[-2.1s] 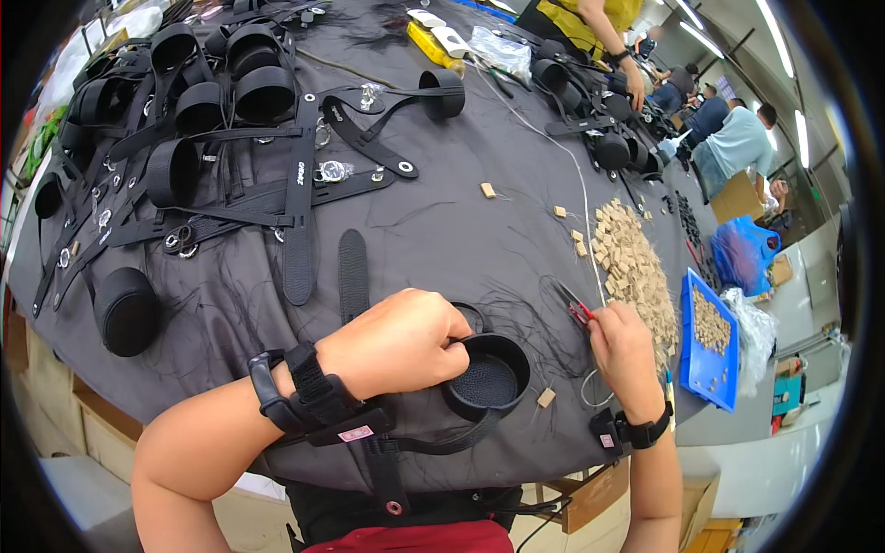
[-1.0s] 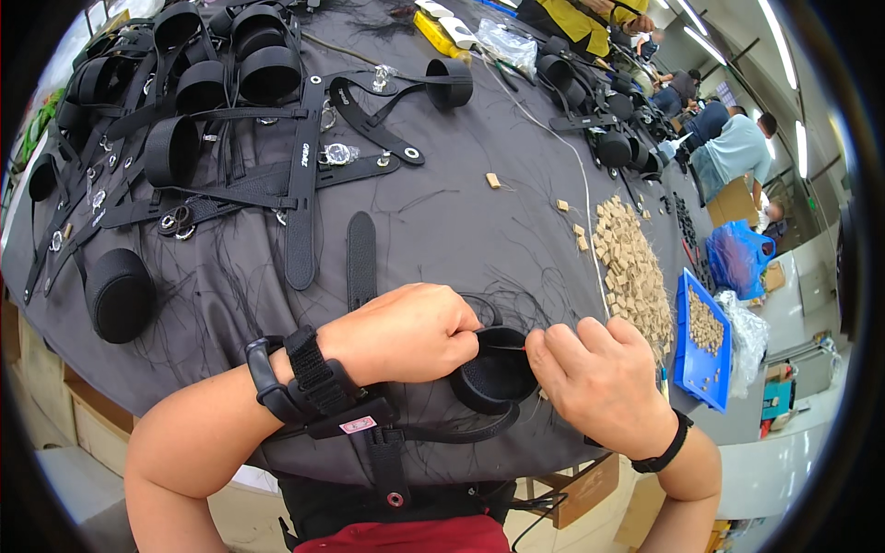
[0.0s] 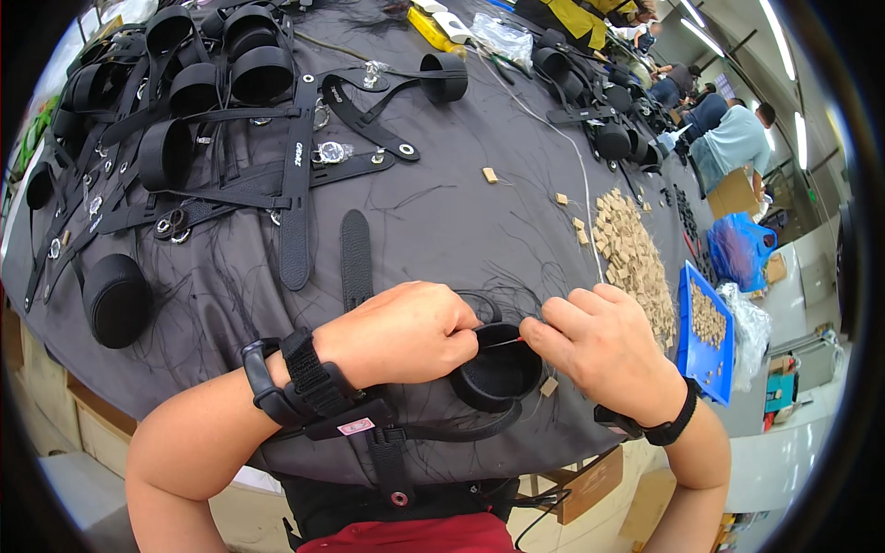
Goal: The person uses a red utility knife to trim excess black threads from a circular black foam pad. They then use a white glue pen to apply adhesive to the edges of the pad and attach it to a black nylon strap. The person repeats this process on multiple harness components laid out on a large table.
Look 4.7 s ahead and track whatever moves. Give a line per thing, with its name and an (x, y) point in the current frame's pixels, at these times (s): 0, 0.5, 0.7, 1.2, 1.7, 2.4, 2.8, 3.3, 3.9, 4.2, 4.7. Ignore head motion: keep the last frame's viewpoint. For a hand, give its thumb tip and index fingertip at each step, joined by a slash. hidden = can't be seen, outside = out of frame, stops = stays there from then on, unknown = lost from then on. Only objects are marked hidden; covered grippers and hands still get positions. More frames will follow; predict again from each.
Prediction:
red thread snips: (514, 340) (535, 330) (521, 341) (510, 338) (520, 335) (515, 333) (511, 333) (512, 330) (558, 320) (540, 355) (542, 339)
left hand: (461, 337)/(474, 328) (461, 340)/(477, 331) (461, 340)/(476, 331) (463, 340)/(473, 332) (464, 341)/(476, 332) (463, 340)/(473, 332) (461, 340)/(473, 334) (462, 341)/(471, 336) (463, 356)/(471, 351) (467, 358)/(470, 338) (489, 347)/(484, 326)
right hand: (547, 346)/(543, 333) (563, 340)/(555, 326) (558, 349)/(552, 333) (545, 346)/(541, 332) (557, 345)/(549, 329) (552, 340)/(556, 334) (547, 338)/(552, 331) (550, 336)/(548, 327) (564, 345)/(581, 323) (542, 381)/(570, 350) (526, 353)/(530, 335)

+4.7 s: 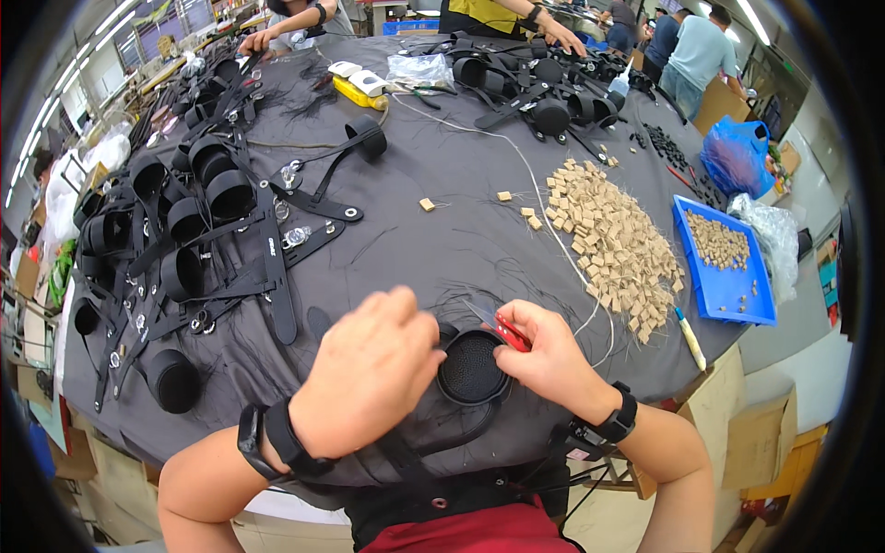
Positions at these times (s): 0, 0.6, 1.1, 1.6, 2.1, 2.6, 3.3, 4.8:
black cup holder with strap harness: (473, 368) (460, 360) (473, 349) (476, 345) (482, 344) stops
red thread snips: (506, 330) (494, 330) (479, 358) (480, 356) (490, 358) (486, 359) stops
left hand: (438, 351)/(427, 335) (436, 342)/(434, 349) (437, 342)/(438, 345) (444, 340)/(441, 332) (450, 341)/(447, 334) (447, 341)/(449, 337) (446, 345)/(445, 337) (451, 346)/(453, 339)
right hand: (495, 347)/(493, 330) (512, 349)/(522, 318) (506, 392)/(502, 357) (498, 374)/(495, 345) (501, 371)/(500, 342) (501, 374)/(499, 342) (495, 375)/(500, 353) (496, 377)/(498, 356)

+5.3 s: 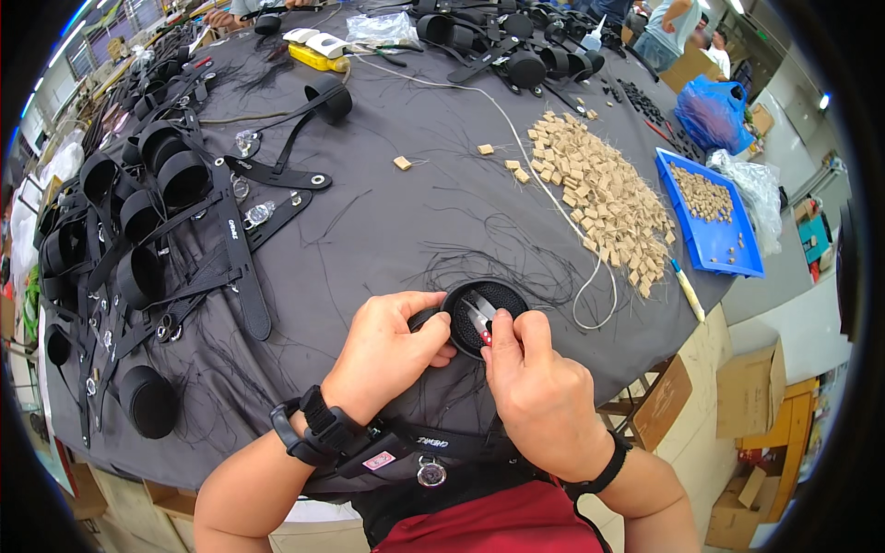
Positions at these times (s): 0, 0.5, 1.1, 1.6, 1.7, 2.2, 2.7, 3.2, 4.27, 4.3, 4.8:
black cup holder with strap harness: (485, 318) (489, 323) (478, 329) (471, 339) (471, 338) (482, 338) (487, 334) (494, 333) stops
red thread snips: (485, 329) (492, 348) (557, 271) (534, 286) stops
corded cream pen tool with blue end: (687, 290) (687, 290) (687, 290) (688, 290) (685, 286) (715, 279) (675, 331) (547, 341) (524, 342) stops
right hand: (502, 345)/(509, 317) (503, 370)/(506, 329) (587, 290)/(591, 264) (705, 305)/(708, 301) (695, 301)/(700, 298) (711, 293)/(718, 292) (647, 354)/(651, 318) (536, 348)/(532, 328) (520, 361)/(512, 331) stops

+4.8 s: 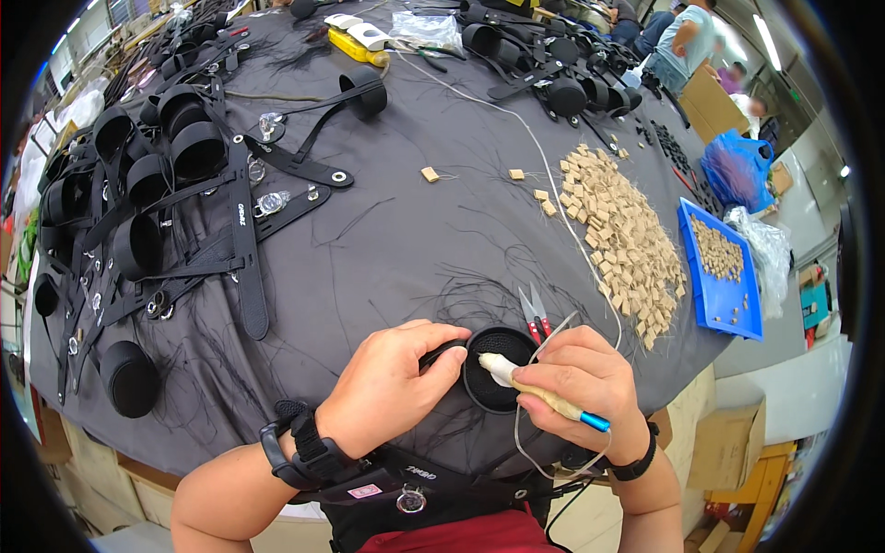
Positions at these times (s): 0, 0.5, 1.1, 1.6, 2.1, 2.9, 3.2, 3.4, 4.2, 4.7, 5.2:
black cup holder with strap harness: (499, 369) (499, 370) (499, 370) (498, 369) (495, 371) (489, 359) (485, 351) (479, 352) (483, 361) stops
corded cream pen tool with blue end: (541, 391) (539, 389) (547, 389) (544, 387) (582, 383) (707, 339) (698, 383) (703, 393) (696, 377) (622, 368) (582, 367)
left hand: (458, 354)/(462, 334) (460, 356)/(463, 336) (454, 356)/(461, 337) (455, 358)/(461, 337) (451, 357)/(458, 339) (480, 396)/(463, 339) (487, 399)/(463, 340) (473, 409)/(454, 362) (466, 412)/(453, 374) (457, 414)/(460, 346) (449, 415)/(445, 369)
right hand: (520, 402)/(521, 375) (519, 400)/(519, 374) (523, 402)/(525, 375) (517, 401)/(519, 374) (551, 397)/(560, 364) (703, 342)/(682, 313) (725, 353)/(689, 375) (720, 356)/(698, 384) (719, 353)/(677, 359) (578, 364)/(570, 326) (536, 370)/(529, 336)

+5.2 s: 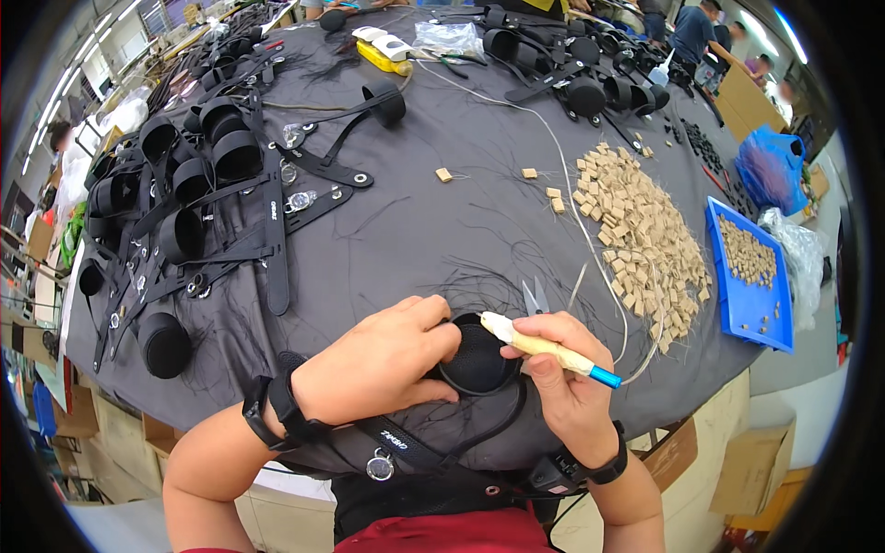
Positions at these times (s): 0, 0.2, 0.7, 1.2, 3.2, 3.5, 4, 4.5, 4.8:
black cup holder with strap harness: (478, 355) (479, 357) (480, 356) (484, 357) (484, 358) (486, 357) (479, 360) (469, 364) (459, 375)
corded cream pen tool with blue end: (548, 350) (559, 352) (542, 358) (526, 356) (529, 349) (571, 344) (538, 341) (523, 362) (519, 367)
left hand: (445, 400)/(443, 354) (441, 396)/(446, 324) (450, 403)/(465, 309) (452, 399)/(466, 315) (454, 397)/(467, 316) (451, 397)/(466, 316) (449, 382)/(452, 314) (448, 339)/(443, 313) (428, 364)/(446, 328)
right hand: (521, 358)/(521, 325) (541, 358)/(530, 331) (511, 360)/(515, 341) (498, 361)/(506, 341) (502, 352)/(508, 336) (574, 331)/(566, 312) (507, 367)/(517, 321) (497, 382)/(509, 342) (492, 386)/(503, 348)

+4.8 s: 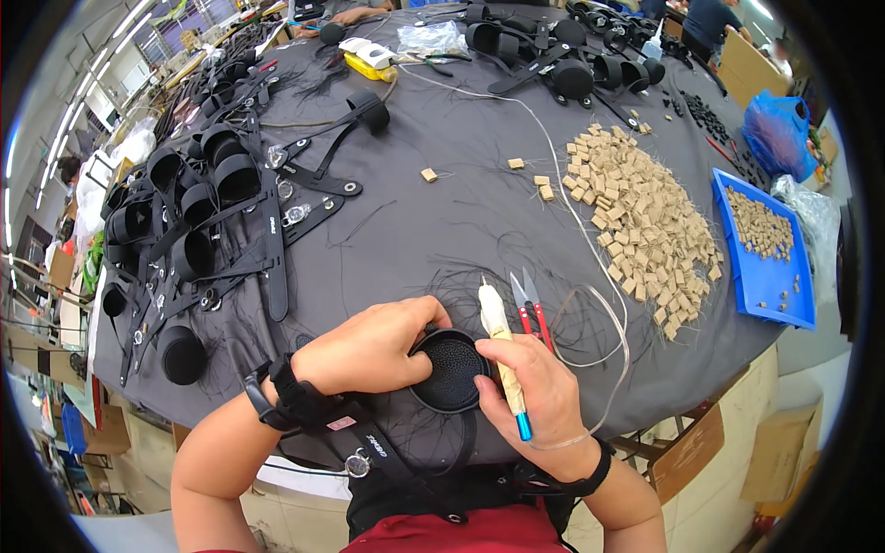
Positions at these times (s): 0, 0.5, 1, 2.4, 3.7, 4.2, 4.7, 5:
corded cream pen tool with blue end: (505, 361) (508, 362) (507, 362) (500, 370) (517, 386) (497, 384) (497, 380) (495, 373)
left hand: (420, 361)/(439, 325) (423, 363)/(429, 339) (430, 371)/(427, 359) (423, 378)/(417, 362) (412, 345)/(426, 323) (422, 341)/(440, 328) (428, 338)/(445, 329) (430, 338)/(447, 329)
right hand: (482, 381)/(483, 342) (478, 386)/(484, 343) (480, 383)/(484, 343) (468, 388)/(481, 351) (484, 402)/(497, 356) (478, 390)/(485, 369) (480, 387)/(484, 366) (478, 383)/(481, 359)

